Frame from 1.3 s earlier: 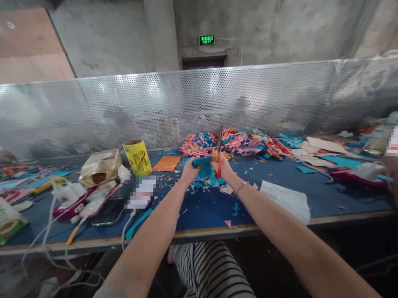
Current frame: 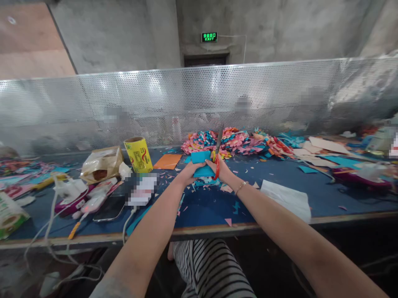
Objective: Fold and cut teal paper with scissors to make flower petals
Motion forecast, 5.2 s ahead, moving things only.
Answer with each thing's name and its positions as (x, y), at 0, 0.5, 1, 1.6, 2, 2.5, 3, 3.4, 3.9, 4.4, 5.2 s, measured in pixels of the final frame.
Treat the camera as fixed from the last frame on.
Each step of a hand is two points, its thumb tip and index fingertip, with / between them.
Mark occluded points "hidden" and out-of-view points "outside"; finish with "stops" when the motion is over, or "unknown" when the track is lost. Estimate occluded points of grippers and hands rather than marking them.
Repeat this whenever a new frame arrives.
red and yellow scissors: (216, 156) (219, 157) (219, 156) (221, 154) (229, 152) (229, 153) (220, 166) stops
teal paper sheet: (201, 158) (201, 157) (201, 158) (206, 162) (208, 156) (207, 153) (186, 146) (193, 147) (196, 147) (196, 147) (199, 149)
left hand: (207, 163)/(209, 159) (207, 161)/(207, 157) (209, 163)/(209, 158) (212, 170)/(211, 166) (205, 161)/(201, 160) (206, 160)/(203, 155) (187, 152)/(183, 151) (194, 154)/(190, 150) (196, 155)/(192, 150) (197, 154)/(193, 152) (201, 156)/(195, 154)
right hand: (205, 161)/(211, 159) (205, 161)/(213, 161) (206, 160)/(213, 160) (210, 162)/(216, 156) (215, 151)/(224, 152) (214, 152)/(223, 152) (210, 164)/(218, 164) (207, 167)/(214, 169) stops

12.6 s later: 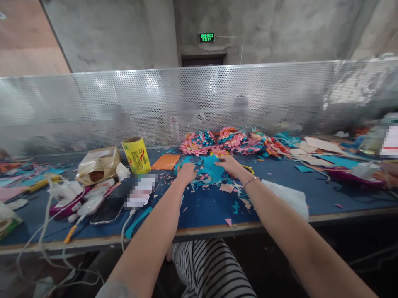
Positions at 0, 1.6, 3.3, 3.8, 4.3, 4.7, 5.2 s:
teal paper sheet: (212, 165) (206, 153) (210, 167) (209, 164) (206, 162) (204, 161) (201, 156)
small teal paper piece: (181, 166) (173, 169) stops
left hand: (196, 170)/(197, 169) (187, 167)/(189, 164) unknown
right hand: (213, 166)/(217, 167) (205, 153)/(207, 151) (214, 162)/(216, 164) (215, 159)/(215, 157) (209, 161)/(206, 155) (206, 160)/(208, 156) (211, 153)/(213, 151)

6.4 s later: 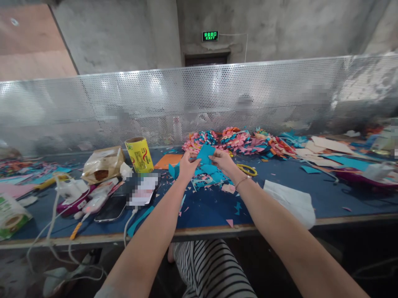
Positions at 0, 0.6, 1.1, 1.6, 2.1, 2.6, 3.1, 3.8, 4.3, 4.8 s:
red and yellow scissors: (246, 171) (246, 171) (246, 171) (246, 171) (246, 171) (238, 171) (238, 173) (240, 161) (241, 147) (247, 148)
teal paper sheet: (206, 155) (208, 152) (208, 157) (208, 161) (205, 161) (197, 155) stops
left hand: (203, 159)/(198, 156) (202, 157)/(199, 157) (199, 163)/(199, 162) (197, 158)/(201, 162) (204, 163)/(198, 164) (196, 156)/(192, 158) (193, 160)/(193, 157) (196, 163)/(195, 160) (194, 159)/(190, 159) (196, 161)/(193, 160)

